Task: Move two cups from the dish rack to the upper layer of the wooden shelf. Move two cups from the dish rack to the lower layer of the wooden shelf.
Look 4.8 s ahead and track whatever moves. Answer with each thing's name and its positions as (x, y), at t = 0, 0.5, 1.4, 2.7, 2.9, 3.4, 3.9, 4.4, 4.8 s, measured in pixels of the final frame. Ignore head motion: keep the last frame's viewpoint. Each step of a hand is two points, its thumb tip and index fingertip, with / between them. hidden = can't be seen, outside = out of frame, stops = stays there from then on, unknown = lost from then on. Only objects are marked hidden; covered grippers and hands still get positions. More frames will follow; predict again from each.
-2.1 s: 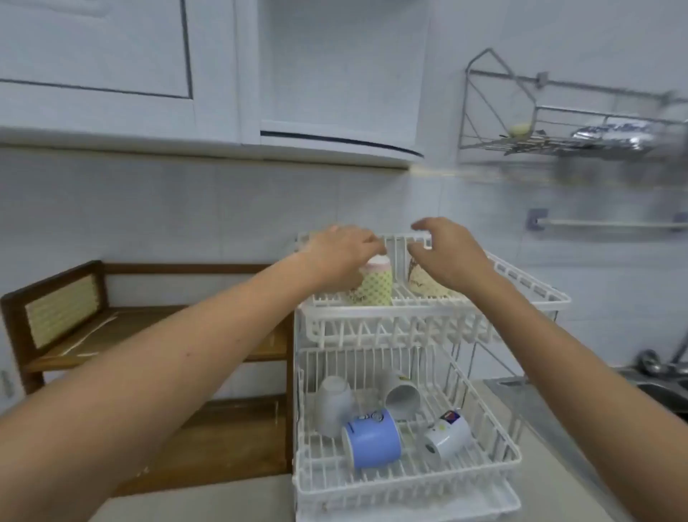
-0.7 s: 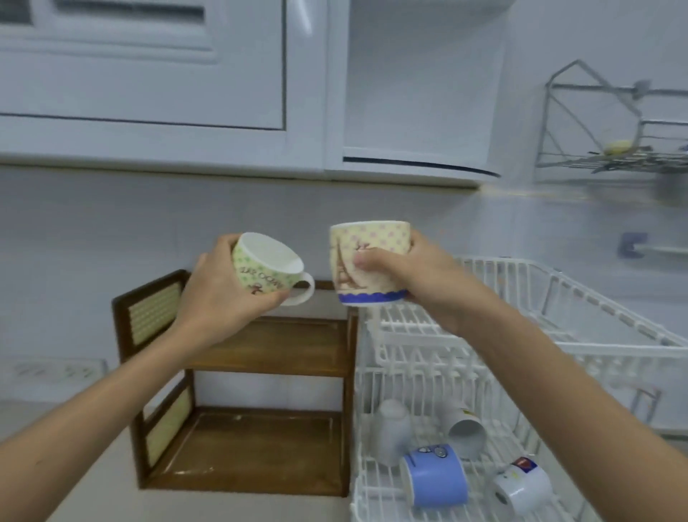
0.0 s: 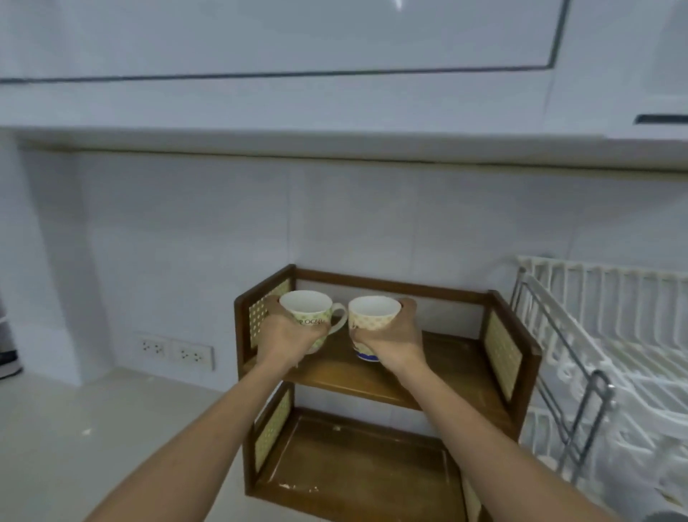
blue cartoon mug: outside outside outside outside (297, 471) (303, 437) stops
small white mug with red and blue logo: outside outside outside outside (378, 488) (356, 448) stops
left hand: (329, 322)/(288, 306) (330, 337)/(290, 306) outside outside/(304, 506) (324, 500)/(283, 442) (322, 455)/(281, 417) (315, 476)/(301, 428) outside outside/(607, 496)
right hand: (346, 332)/(389, 304) (374, 360)/(403, 330) outside outside (346, 514)/(385, 471) (334, 463)/(367, 442) (351, 500)/(376, 439) outside outside

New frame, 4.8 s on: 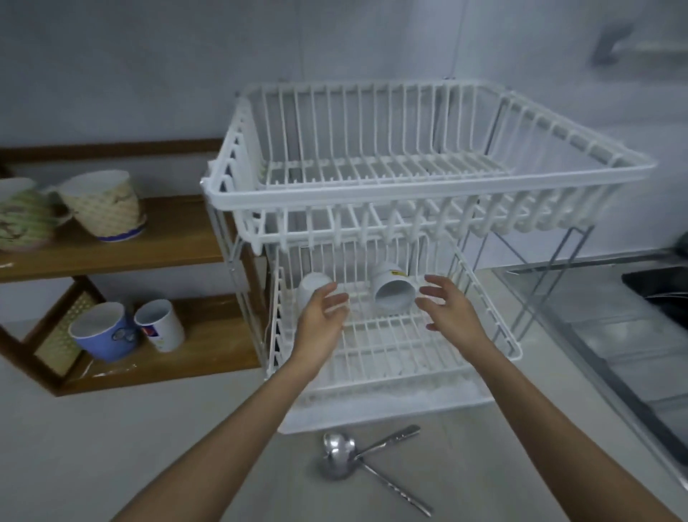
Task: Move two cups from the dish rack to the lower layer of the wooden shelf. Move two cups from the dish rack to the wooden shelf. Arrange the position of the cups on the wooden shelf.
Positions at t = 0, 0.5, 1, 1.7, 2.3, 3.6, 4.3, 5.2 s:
small white cup with yellow label: (313, 293) (325, 300) (316, 298) (240, 419) (88, 390) (172, 323) (211, 307) (43, 317)
large white mug with yellow label: (392, 288) (392, 292) (390, 302) (398, 350) (116, 310) (129, 197) stops
left hand: (341, 305)/(337, 285) (313, 307)/(340, 291) (313, 316)/(324, 298) (288, 469)/(255, 350) (148, 387)/(100, 350) (212, 337)/(182, 303) (245, 323)/(215, 298) outside
right hand: (416, 295)/(422, 276) (401, 281)/(381, 269) (406, 322)/(384, 287) (376, 400)/(376, 332) (31, 349)/(134, 276) (195, 420)/(227, 375) (198, 432)/(234, 386) (20, 194)/(33, 168)

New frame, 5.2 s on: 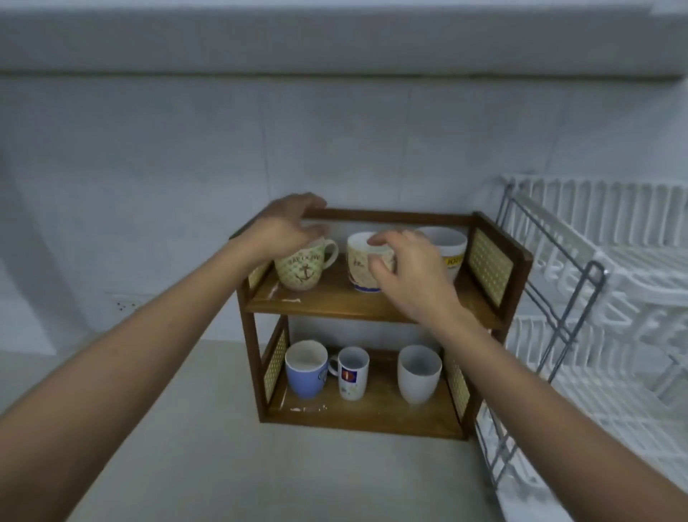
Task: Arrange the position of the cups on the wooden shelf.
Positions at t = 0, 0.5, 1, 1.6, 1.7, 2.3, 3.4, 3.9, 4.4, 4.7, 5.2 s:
left hand: (330, 231)/(325, 206) (319, 262)/(316, 225) (313, 262)/(317, 223) (343, 250)/(343, 213) (371, 242)/(360, 213) (386, 254)/(369, 227) (344, 239)/(326, 203) (327, 288)/(335, 263) (313, 379)/(324, 344) (331, 361)/(311, 339) (321, 373)/(315, 340)
right hand: (368, 252)/(370, 231) (358, 272)/(352, 230) (354, 261)/(345, 232) (412, 259)/(403, 239) (433, 265)/(407, 246) (452, 263)/(425, 228) (383, 252)/(388, 216) (359, 330)/(360, 330) (346, 376)/(343, 340) (359, 377)/(346, 352) (367, 374)/(349, 348)

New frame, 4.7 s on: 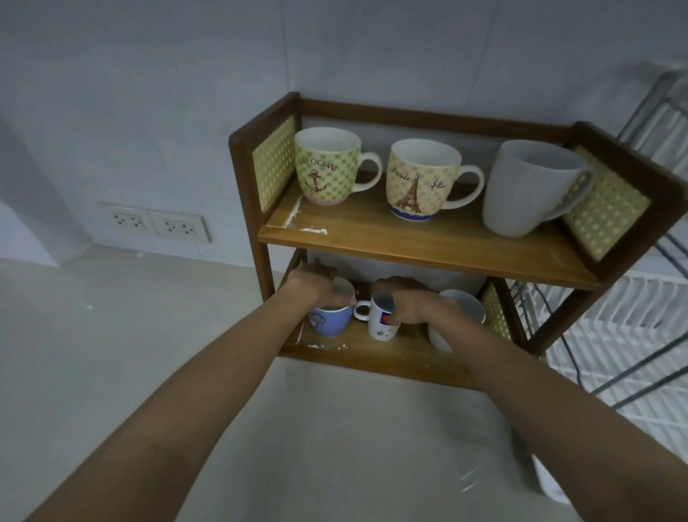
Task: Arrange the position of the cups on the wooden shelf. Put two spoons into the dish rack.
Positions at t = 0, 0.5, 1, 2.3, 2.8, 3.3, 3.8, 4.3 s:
blue cartoon mug: (332, 309) (332, 305) (325, 295) (333, 303) stops
left hand: (356, 302)/(332, 273) (343, 313)/(337, 275) (407, 312)/(398, 274) (333, 316)/(332, 268) (423, 454)/(426, 408) outside outside outside
right hand: (386, 320)/(372, 292) (396, 319)/(376, 287) (443, 333)/(441, 293) (392, 317)/(397, 283) (494, 494)/(491, 447) outside outside outside

